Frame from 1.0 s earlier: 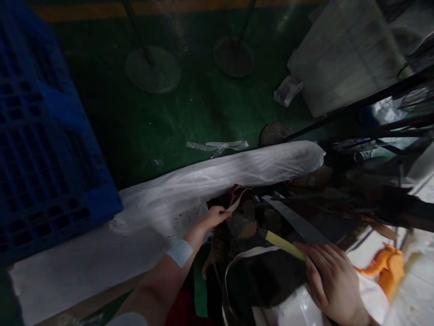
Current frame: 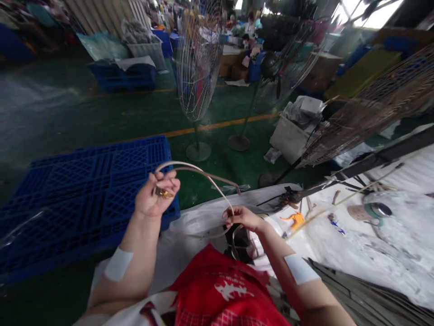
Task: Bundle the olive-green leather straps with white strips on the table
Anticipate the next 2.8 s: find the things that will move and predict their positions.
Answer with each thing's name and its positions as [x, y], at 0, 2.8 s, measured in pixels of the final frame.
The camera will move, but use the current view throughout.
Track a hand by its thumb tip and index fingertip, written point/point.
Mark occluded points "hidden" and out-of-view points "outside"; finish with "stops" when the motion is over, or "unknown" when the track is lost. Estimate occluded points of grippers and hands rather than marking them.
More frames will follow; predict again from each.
left hand: [154, 173]/[159, 179] outside/[254, 318]
right hand: [226, 221]/[223, 218] outside/[298, 323]

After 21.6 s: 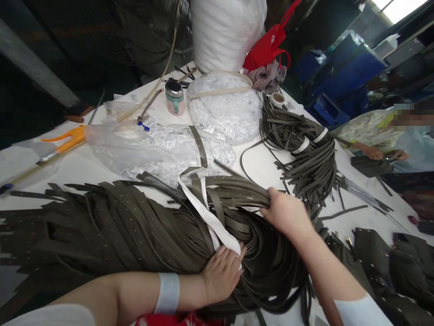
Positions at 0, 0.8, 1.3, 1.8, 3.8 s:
large bundle of olive-green leather straps: [190, 237] [188, 240] [188, 238] [192, 241] [202, 260]
left hand: [242, 271]/[246, 249] [241, 269]/[246, 246] [242, 268]/[246, 246] [241, 267]/[247, 246] [248, 285]/[257, 262]
right hand: [265, 207]/[270, 199] [222, 208]/[231, 194] [234, 194]/[236, 192] [310, 206]/[311, 215] [325, 213]/[332, 212]

